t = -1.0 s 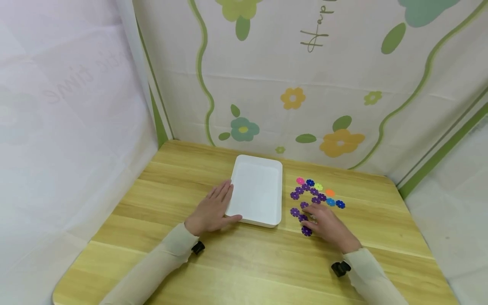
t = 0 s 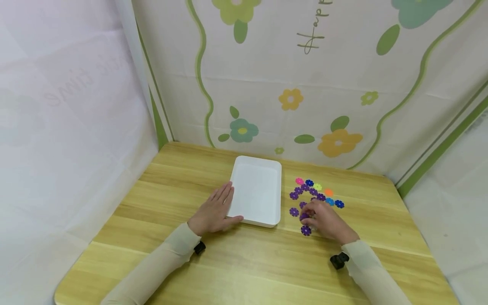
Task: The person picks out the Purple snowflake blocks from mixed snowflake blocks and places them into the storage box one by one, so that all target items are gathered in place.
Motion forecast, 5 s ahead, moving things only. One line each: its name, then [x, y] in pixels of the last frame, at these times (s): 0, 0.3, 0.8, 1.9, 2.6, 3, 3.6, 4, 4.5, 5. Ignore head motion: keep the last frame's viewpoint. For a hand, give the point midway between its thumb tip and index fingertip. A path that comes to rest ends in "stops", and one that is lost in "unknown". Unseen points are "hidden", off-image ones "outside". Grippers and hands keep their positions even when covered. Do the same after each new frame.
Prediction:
purple snowflake block: [303, 218] [305, 218] [297, 207] [245, 199] [238, 207] stops
right hand: [302, 221] [306, 219] [301, 207] [246, 196] [239, 204] [245, 202] [289, 207] [305, 229] [304, 235] [304, 233]

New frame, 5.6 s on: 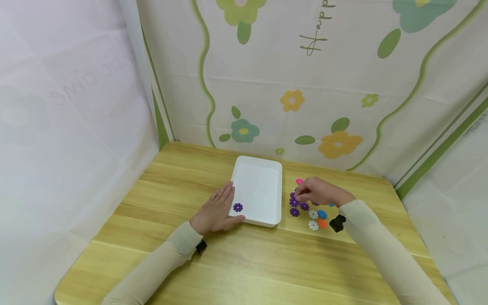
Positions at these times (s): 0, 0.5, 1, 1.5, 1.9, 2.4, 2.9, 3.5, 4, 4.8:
purple snowflake block: [294, 202] [260, 193] [242, 191] [241, 196] stops
purple snowflake block: [294, 212] [294, 212] [294, 212] [294, 212] [294, 212] [294, 212] [294, 212] [295, 214] [296, 211] [278, 182]
right hand: [298, 202] [262, 193] [244, 190] [242, 194] [248, 193] [276, 189] [294, 208] [293, 217] [299, 211] [281, 182]

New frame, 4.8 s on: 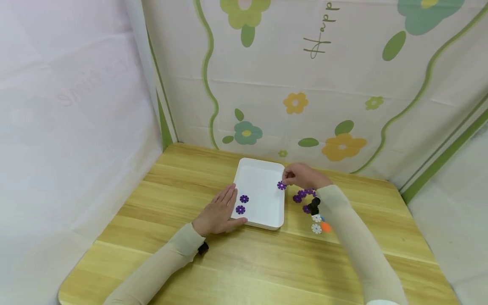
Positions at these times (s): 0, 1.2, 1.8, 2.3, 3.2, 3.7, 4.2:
purple snowflake block: [281, 185] [246, 187] stops
purple snowflake block: [297, 198] [297, 198] [297, 198] [297, 198] [297, 199] [298, 201] [293, 188]
right hand: [284, 184] [248, 185] [253, 185] [283, 186] [296, 202] [298, 202] [299, 188]

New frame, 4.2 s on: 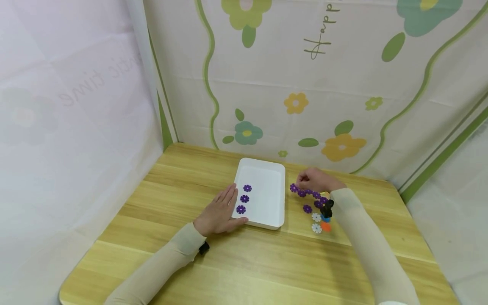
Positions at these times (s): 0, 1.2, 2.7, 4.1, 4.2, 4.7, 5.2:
purple snowflake block: [294, 188] [252, 178] stops
purple snowflake block: [307, 208] [307, 208] [307, 208] [309, 208] [307, 205] [300, 183] [279, 171]
right hand: [299, 188] [255, 176] [304, 193] [310, 209] [311, 206] [304, 185] [283, 174]

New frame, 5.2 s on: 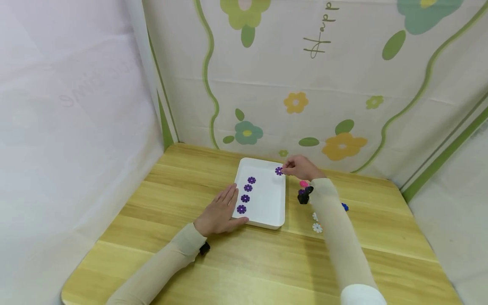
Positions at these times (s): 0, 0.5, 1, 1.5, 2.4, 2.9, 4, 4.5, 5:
purple snowflake block: [279, 171] [260, 169] [253, 171] stops
purple snowflake block: [319, 203] [319, 203] [319, 203] [319, 203] [319, 203] [319, 203] [313, 201] [308, 198] [293, 198]
right hand: [284, 173] [263, 170] [257, 170] [257, 171] [309, 182] [319, 201] [315, 202] [311, 197] [294, 197]

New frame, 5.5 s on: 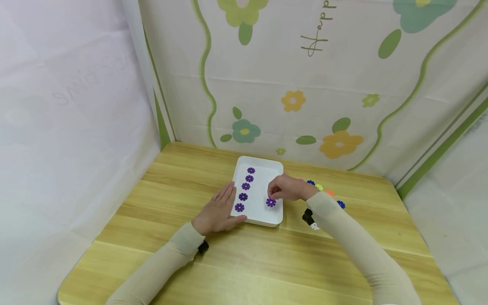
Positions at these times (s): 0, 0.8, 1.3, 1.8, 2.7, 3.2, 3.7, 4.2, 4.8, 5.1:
purple snowflake block: [271, 202] [266, 212] stops
purple snowflake block: [300, 190] [300, 190] [300, 190] [300, 190] [300, 193] [302, 189] [293, 181] [276, 189] [268, 199] [267, 200]
right hand: [271, 200] [265, 209] [277, 197] [300, 188] [299, 194] [305, 190] [296, 181] [278, 188] [267, 197] [266, 198]

